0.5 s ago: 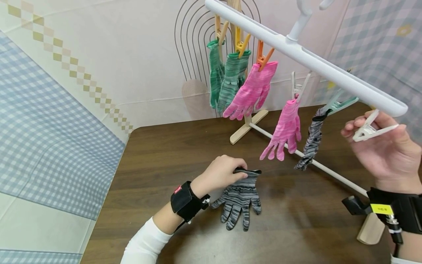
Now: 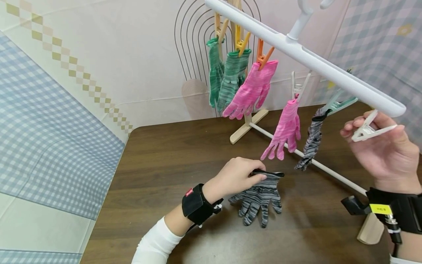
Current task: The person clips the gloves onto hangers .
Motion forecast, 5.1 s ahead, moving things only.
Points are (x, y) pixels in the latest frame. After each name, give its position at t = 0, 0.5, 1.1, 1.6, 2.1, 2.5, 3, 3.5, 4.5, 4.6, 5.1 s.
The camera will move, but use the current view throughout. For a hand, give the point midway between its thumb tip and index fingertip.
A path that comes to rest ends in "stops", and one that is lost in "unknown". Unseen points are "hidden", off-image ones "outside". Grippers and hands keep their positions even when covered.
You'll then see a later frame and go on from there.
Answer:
gray striped glove: (261, 194) (276, 189) (294, 178) (306, 170) (317, 167) (324, 165) (328, 164) (328, 169) (325, 174) (325, 173) (325, 178)
white clothespin: (367, 131) (366, 130) (364, 130) (362, 131) (359, 132) (359, 132) (357, 133) (355, 135) (357, 135) (357, 135) (354, 137)
left hand: (266, 174) (282, 170) (295, 161) (304, 155) (315, 153) (323, 150) (331, 145) (340, 147) (343, 143) (341, 142) (345, 141)
right hand: (379, 122) (377, 121) (374, 122) (372, 123) (368, 124) (367, 125) (365, 125) (363, 124) (368, 126) (368, 127) (363, 128)

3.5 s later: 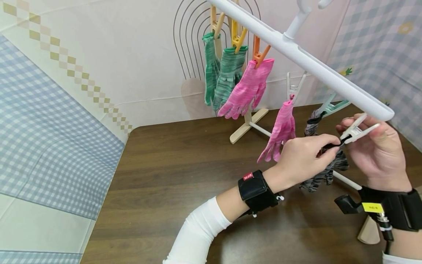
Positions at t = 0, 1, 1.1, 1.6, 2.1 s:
gray striped glove: (326, 169) (324, 173) (323, 172) (323, 177) hidden

